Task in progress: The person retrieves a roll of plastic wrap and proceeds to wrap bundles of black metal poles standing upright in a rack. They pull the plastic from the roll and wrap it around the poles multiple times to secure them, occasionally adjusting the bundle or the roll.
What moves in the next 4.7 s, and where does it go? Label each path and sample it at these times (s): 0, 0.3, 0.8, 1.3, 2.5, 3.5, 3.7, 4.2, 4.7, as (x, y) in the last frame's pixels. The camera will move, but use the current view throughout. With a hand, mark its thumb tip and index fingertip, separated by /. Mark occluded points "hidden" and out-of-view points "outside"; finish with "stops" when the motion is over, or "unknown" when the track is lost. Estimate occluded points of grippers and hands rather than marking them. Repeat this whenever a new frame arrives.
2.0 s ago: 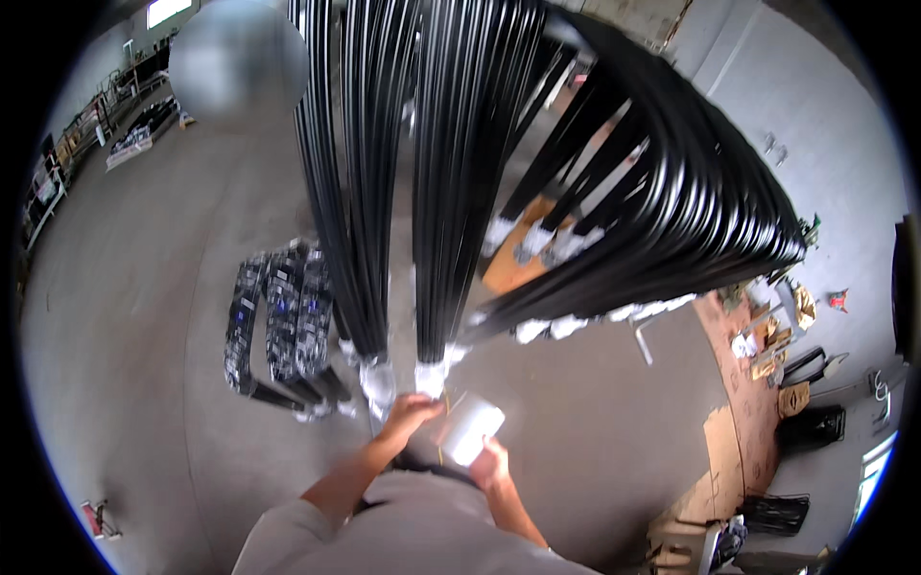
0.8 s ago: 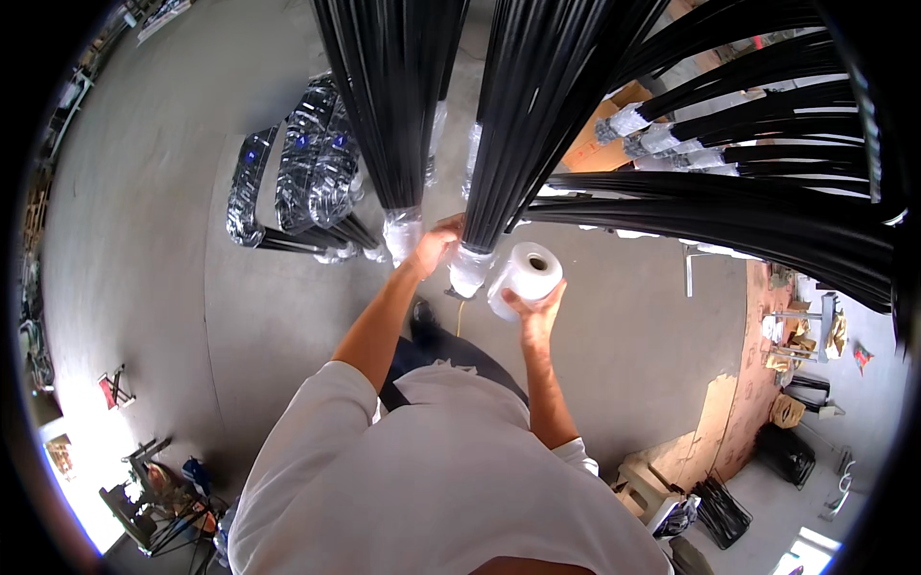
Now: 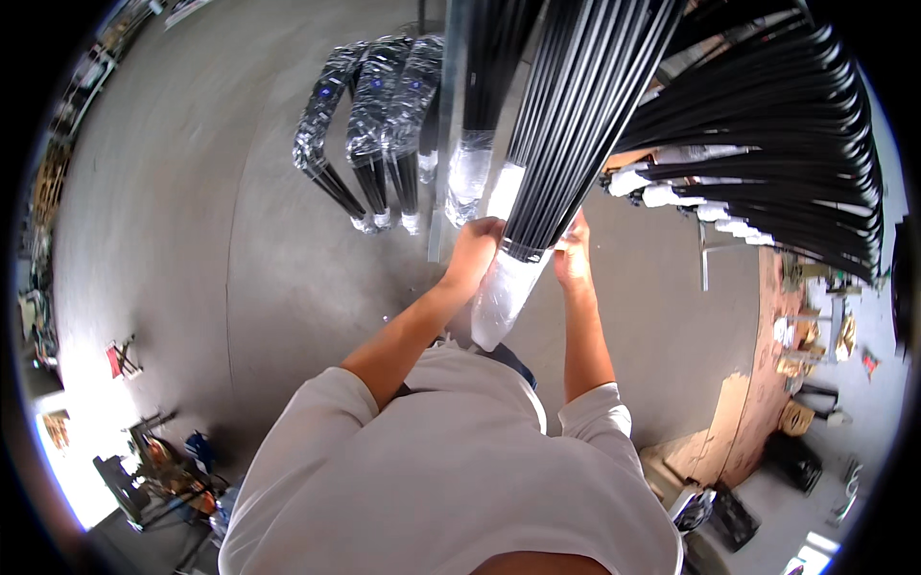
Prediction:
roll of plastic wrap: (542, 213) (511, 197) (517, 199) (540, 208) (466, 298) (639, 252) (527, 224) (426, 216) (404, 263)
bundle of black metal poles: (576, 122) (598, 95) (618, 99) (621, 56) (575, 103) (593, 107) (593, 93) (556, 132) (556, 132)
left hand: (499, 224)/(511, 237) (497, 223)/(495, 232) (522, 220)/(514, 199) (545, 237)/(543, 207) (456, 336)/(458, 265) (556, 211)/(561, 200) (550, 216)/(555, 204) (416, 269)/(410, 218) (418, 309)/(408, 250)
right hand: (550, 241)/(559, 200) (535, 234)/(522, 207) (558, 242)/(541, 216) (535, 271)/(525, 242) (535, 228)/(534, 218) (650, 223)/(673, 217) (514, 207)/(541, 204) (434, 208)/(429, 173) (470, 186)/(408, 193)

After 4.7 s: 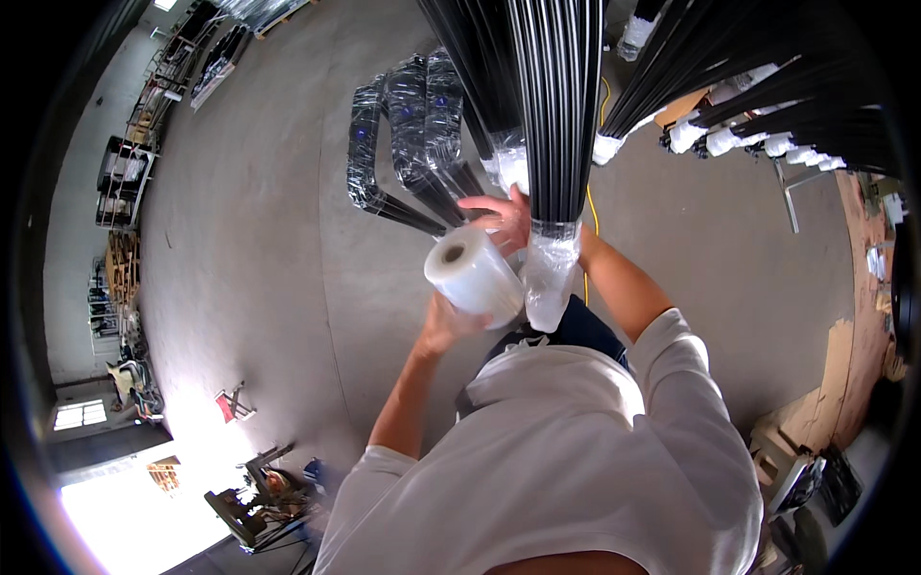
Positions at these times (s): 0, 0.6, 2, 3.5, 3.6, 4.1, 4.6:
roll of plastic wrap: (473, 276) (554, 334) (500, 326) (538, 283) (511, 322) (511, 345) (556, 396)
bundle of black metal poles: (558, 115) (558, 115) (558, 115) (609, 158) (592, 157) (621, 94) (621, 94)
left hand: (493, 317)/(476, 262) (515, 340)/(519, 272) (527, 340)/(483, 306) (619, 316)/(609, 277) (602, 321)/(585, 275) (530, 369)/(489, 339) (561, 422)/(523, 389)
right hand: (516, 187)/(463, 208) (529, 373)/(586, 292) (537, 274)/(508, 270) (560, 300)/(554, 279) (532, 320)/(520, 302) (548, 306)/(516, 308) (543, 424)/(567, 380)

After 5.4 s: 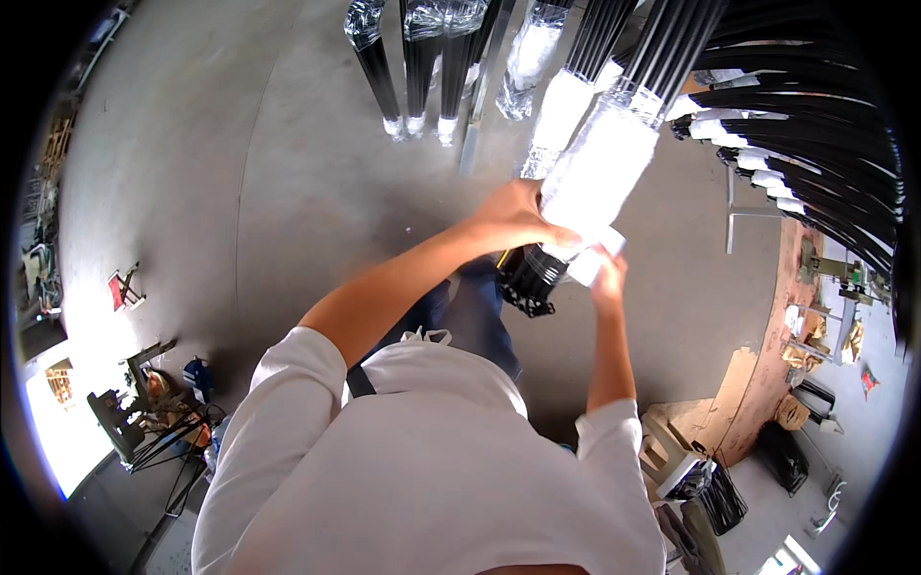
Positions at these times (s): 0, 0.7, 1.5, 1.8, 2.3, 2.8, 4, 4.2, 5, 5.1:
roll of plastic wrap: (596, 256) (422, 245) (504, 292) (504, 314) (430, 250) (408, 274) (458, 293) (431, 318) (412, 287) (395, 276)
bundle of black metal poles: (662, 65) (638, 34) (638, 34) (640, 41) (631, 49) outside outside outside outside outside
left hand: (576, 241)/(566, 207) (420, 275)/(429, 220) (480, 329)/(467, 277) (552, 234)/(553, 188) (535, 259)/(528, 216) (415, 289)/(392, 251) (451, 340)/(436, 293) (435, 257)/(445, 257) (435, 205)/(440, 206) (434, 197)/(445, 194)
right hand: (591, 248)/(594, 238) (459, 248)/(426, 225) (469, 316)/(536, 262) (495, 338)/(551, 281) (503, 247)/(475, 238) (463, 254)/(424, 242) (429, 326)/(479, 241) (424, 352)/(457, 267) (401, 326)/(429, 236) (390, 315)/(414, 229)

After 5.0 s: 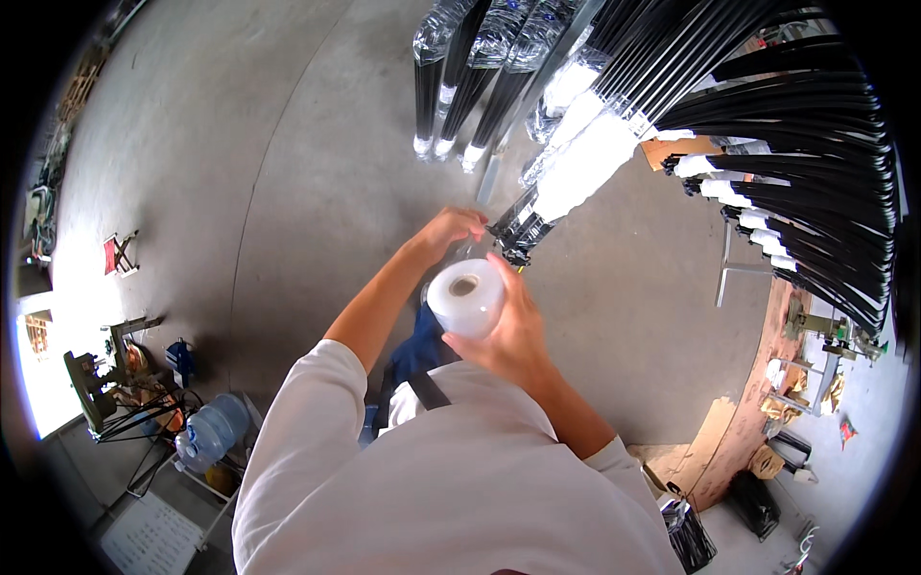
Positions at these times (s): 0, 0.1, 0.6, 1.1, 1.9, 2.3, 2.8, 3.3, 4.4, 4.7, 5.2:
roll of plastic wrap: (468, 299) (450, 287) (536, 242) (647, 249) (532, 289) (537, 313) (548, 316) (531, 335) (512, 378) (508, 360) (439, 283)
bundle of black metal poles: (676, 65) (682, 68) (673, 74) (679, 86) (669, 127) (674, 136) (662, 120) (673, 102) (638, 119) (638, 119) (626, 116)
left hand: (478, 227)/(481, 229) (478, 220)/(486, 219) (496, 198)/(521, 200) (499, 278)/(521, 246) (517, 298)/(534, 241) (524, 306)/(549, 264) (513, 297)/(530, 274) (522, 294)/(537, 274) (511, 369)/(538, 291) (478, 383)/(511, 324) (455, 306)/(435, 241)
right hand: (449, 334)/(492, 254) (437, 323)/(477, 246) (527, 246)/(563, 177) (629, 252)/(663, 201) (516, 255)/(499, 259) (578, 297)/(532, 277) (541, 340)/(568, 307) (542, 339)/(531, 306) (553, 377)/(522, 340) (531, 346)/(501, 328) (549, 247)/(517, 218)

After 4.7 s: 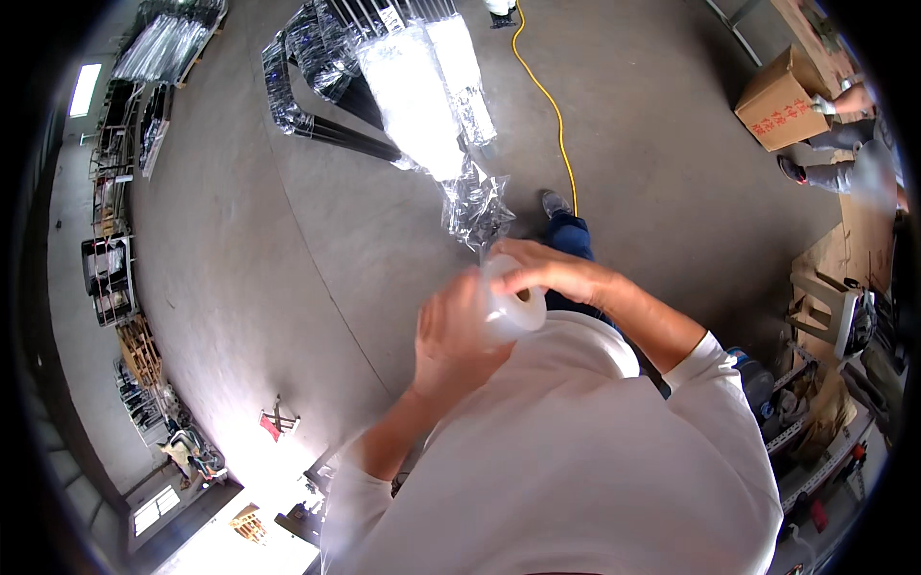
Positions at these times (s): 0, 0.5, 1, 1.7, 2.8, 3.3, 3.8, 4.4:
roll of plastic wrap: (509, 299) (390, 288) (447, 231) (522, 161) (547, 250) (467, 245) (420, 255) (437, 188)
bundle of black metal poles: (381, 29) (381, 32) (354, 33) outside stops
left hand: (508, 335)/(472, 270) (398, 300)/(375, 258) (418, 198)/(410, 176) (492, 172)/(500, 151) (484, 201)/(457, 171) (514, 283)/(453, 231) (423, 265)/(408, 237) (452, 205)/(419, 185)
right hand: (503, 276)/(493, 272) (464, 175)/(438, 173) (439, 209)/(437, 193) (515, 180)/(524, 138) (567, 261)/(562, 200) (504, 217)/(511, 209) (430, 192)/(424, 204) (455, 174)/(454, 152)

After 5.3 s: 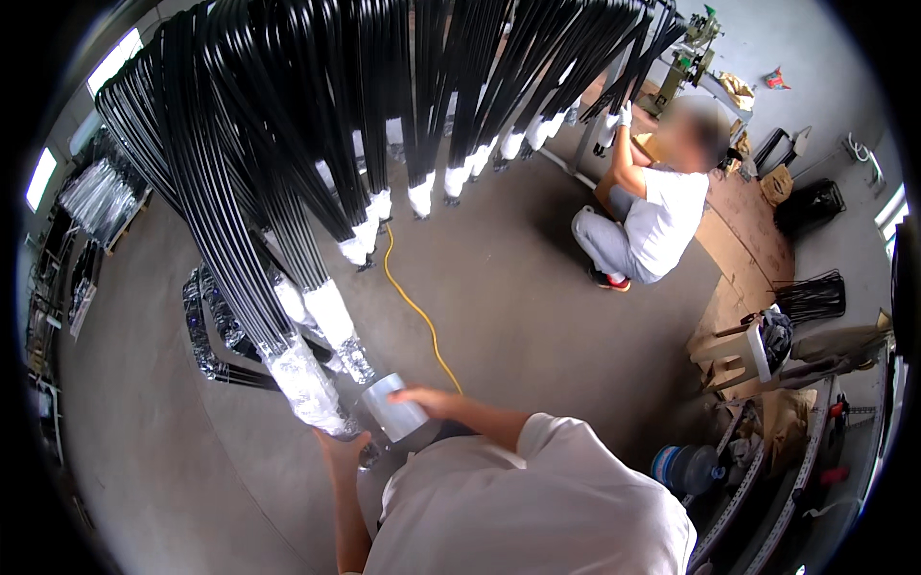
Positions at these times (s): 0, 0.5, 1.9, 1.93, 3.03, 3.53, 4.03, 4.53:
roll of plastic wrap: (394, 407) (413, 425) (559, 426) (557, 427) (397, 188) (343, 170) (380, 136) (405, 115)
bundle of black metal poles: (216, 237) (249, 287) (248, 241) (243, 236) (220, 158) stops
bundle of black metal poles: hidden hidden hidden hidden (303, 124) (263, 127) (232, 154) (242, 116)
left hand: (364, 433)/(329, 415) (372, 449)/(361, 421) (333, 406)/(349, 384) (332, 401)/(349, 379) (294, 214)/(263, 204) (298, 175)/(300, 180) (255, 170)/(270, 178) (264, 151)/(275, 161)
right hand: (390, 399)/(382, 399) (428, 402)/(387, 417) (577, 405)/(532, 396) (580, 407)/(532, 397) (420, 185)/(385, 159) (357, 188)/(339, 143) (392, 139)/(377, 100) (427, 115)/(404, 82)

